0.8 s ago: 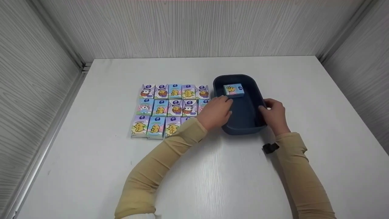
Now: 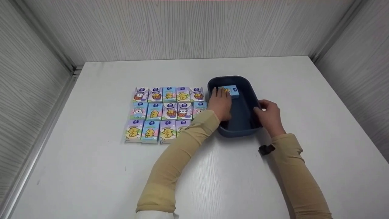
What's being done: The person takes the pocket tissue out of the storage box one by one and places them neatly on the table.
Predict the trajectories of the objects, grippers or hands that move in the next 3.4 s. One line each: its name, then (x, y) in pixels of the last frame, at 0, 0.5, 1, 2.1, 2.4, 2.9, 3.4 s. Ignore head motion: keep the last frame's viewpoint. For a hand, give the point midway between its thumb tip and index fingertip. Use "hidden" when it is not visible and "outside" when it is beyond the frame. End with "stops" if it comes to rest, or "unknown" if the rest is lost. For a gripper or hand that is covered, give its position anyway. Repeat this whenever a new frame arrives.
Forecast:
light blue pocket tissue pack with yellow cartoon: (229, 91) (229, 94) (232, 101) (223, 91) (199, 103) (202, 126) (203, 130)
left hand: (227, 100) (226, 104) (228, 98) (218, 92) (198, 102) (202, 125) (204, 132)

